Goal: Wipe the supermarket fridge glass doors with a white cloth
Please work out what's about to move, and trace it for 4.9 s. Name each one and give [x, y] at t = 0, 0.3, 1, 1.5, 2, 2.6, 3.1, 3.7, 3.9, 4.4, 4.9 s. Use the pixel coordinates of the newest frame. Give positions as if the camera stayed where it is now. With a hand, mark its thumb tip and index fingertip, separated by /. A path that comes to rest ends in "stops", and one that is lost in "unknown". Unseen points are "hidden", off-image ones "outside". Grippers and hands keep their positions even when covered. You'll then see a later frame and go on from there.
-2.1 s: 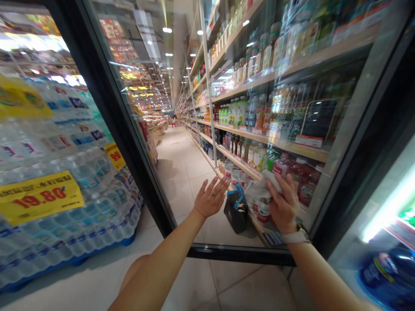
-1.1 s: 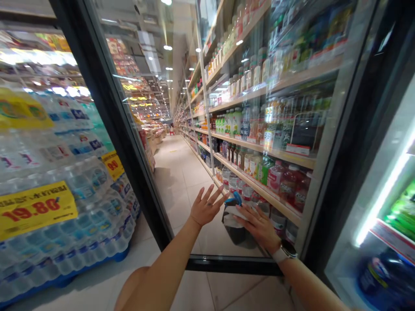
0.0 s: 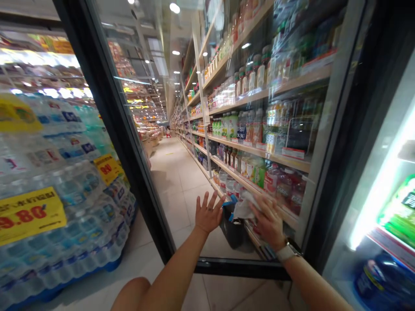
white cloth: [247, 207] [288, 192] [233, 223] [277, 190] [226, 237] [298, 189] [227, 233] [290, 190] [281, 188] [228, 235] [295, 191]
right hand: [263, 213]/[249, 204] [289, 207]/[291, 192] [245, 227]/[231, 222] [280, 205]/[279, 189] [236, 240]/[224, 238] [299, 202]/[303, 184] [235, 241]/[223, 238] [292, 203]/[293, 186] [280, 205]/[281, 189] [234, 242]/[224, 240] [299, 203]/[299, 185]

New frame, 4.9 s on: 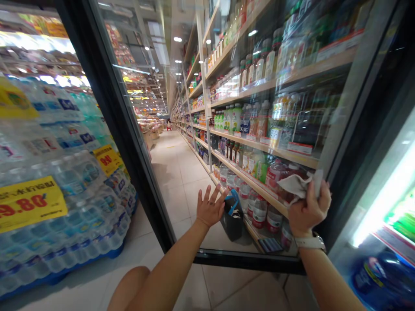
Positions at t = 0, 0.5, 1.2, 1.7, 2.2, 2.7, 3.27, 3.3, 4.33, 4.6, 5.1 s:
white cloth: [300, 187] [262, 193] [229, 225] [259, 201] [301, 187] [229, 221] [227, 228] [228, 225] [297, 185] [261, 196] [222, 235]
right hand: [304, 199]/[306, 181] [268, 207]/[262, 194] [238, 233]/[226, 230] [270, 205]/[259, 195] [301, 200]/[307, 182] [239, 226]/[226, 220] [233, 235]/[222, 233] [234, 233]/[224, 230] [299, 198]/[303, 182] [266, 207]/[260, 195] [228, 245]/[219, 242]

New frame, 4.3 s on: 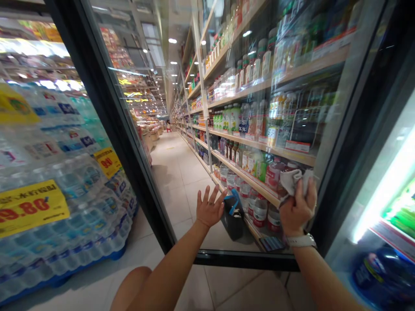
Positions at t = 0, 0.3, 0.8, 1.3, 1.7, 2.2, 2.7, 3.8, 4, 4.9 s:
white cloth: [295, 183] [260, 194] [223, 234] [232, 216] [282, 185] [265, 187] [222, 238] [288, 184] [292, 182] [221, 244]
right hand: [297, 196]/[300, 180] [265, 205]/[258, 194] [229, 244]/[219, 241] [242, 221]/[230, 217] [291, 195]/[285, 181] [270, 202]/[263, 188] [229, 245]/[218, 242] [294, 195]/[293, 178] [295, 195]/[297, 177] [226, 250]/[219, 248]

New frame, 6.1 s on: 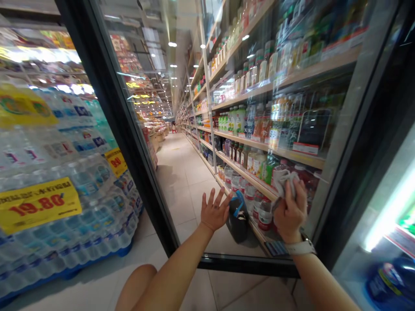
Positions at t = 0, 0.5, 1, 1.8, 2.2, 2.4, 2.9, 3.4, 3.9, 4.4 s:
white cloth: [284, 185] [231, 224] [229, 230] [308, 186] [271, 192] [238, 213] [228, 241] [241, 206] [295, 189] [253, 202]
right hand: [287, 199]/[287, 183] [237, 233]/[225, 228] [235, 237]/[226, 234] [311, 197]/[317, 181] [274, 205]/[270, 192] [248, 223]/[236, 217] [232, 248]/[223, 245] [254, 213]/[242, 207] [305, 198]/[301, 183] [260, 214]/[250, 203]

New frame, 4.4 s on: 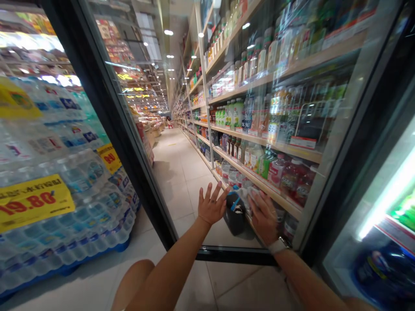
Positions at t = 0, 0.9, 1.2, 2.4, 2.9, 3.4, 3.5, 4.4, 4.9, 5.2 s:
white cloth: [250, 196] [228, 219] [252, 191] [234, 211] [229, 241] [237, 199] [252, 191] [265, 194] [231, 230] [233, 217]
right hand: [256, 208]/[247, 198] [235, 225]/[225, 222] [264, 197]/[252, 188] [243, 220]/[232, 216] [231, 247]/[222, 244] [249, 205]/[238, 200] [264, 196]/[252, 187] [267, 203]/[257, 192] [236, 238]/[226, 234] [238, 224]/[228, 221]

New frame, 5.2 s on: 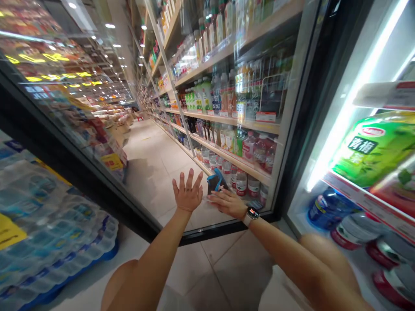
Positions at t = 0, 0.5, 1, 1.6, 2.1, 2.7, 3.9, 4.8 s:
white cloth: [212, 200] [260, 151] [233, 159] [209, 210] [214, 180] [268, 149] [209, 192] [242, 158]
right hand: [217, 205]/[208, 204] [270, 161]/[266, 144] [244, 170]/[234, 158] [213, 215]/[205, 214] [224, 183]/[213, 180] [272, 162]/[274, 144] [216, 198]/[206, 198] [248, 172]/[242, 158]

